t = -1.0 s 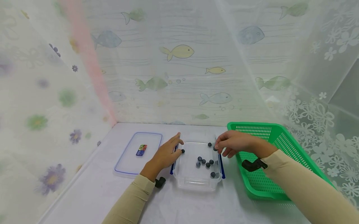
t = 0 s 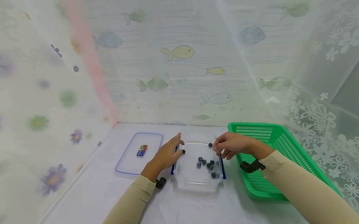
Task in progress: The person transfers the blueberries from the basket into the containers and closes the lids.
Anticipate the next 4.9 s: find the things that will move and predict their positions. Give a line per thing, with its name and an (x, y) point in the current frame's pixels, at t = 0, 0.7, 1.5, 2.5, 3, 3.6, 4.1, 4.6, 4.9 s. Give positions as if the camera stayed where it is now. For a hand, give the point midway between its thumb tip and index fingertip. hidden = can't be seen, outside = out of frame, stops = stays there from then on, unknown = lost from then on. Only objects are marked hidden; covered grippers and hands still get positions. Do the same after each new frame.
right hand: (212, 149) (217, 149) (232, 150) (241, 159) (243, 164) (241, 169) (241, 165) (239, 152) (235, 148)

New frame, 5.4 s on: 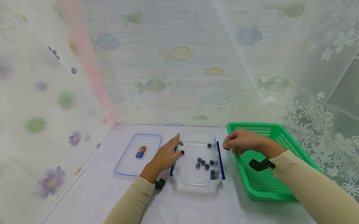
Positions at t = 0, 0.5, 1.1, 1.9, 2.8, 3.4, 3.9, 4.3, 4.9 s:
blueberry: (229, 149) (216, 148) (182, 155) stops
left hand: (180, 148) (180, 148) (180, 148) (180, 148) (151, 136) (114, 132) (115, 147) (117, 153) (120, 153)
right hand: (222, 147) (212, 148) (208, 149) (206, 149) (178, 146) (148, 141) (142, 154) (147, 159) (146, 162)

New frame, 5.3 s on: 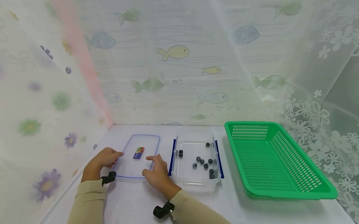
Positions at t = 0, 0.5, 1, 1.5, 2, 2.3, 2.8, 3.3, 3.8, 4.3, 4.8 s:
clear blue-rimmed lid with label: (137, 156) (135, 157) (135, 157) (135, 150) (139, 142) (144, 139) (158, 135) (176, 136) (189, 140) (195, 146) (195, 149)
left hand: (119, 157) (118, 158) (117, 159) (118, 153) (123, 146) (127, 143) (136, 139) (152, 140) (165, 144) (171, 149) (173, 151)
right hand: (144, 164) (142, 166) (140, 167) (140, 162) (147, 152) (153, 149) (171, 142) (192, 138) (207, 138) (211, 143) (211, 146)

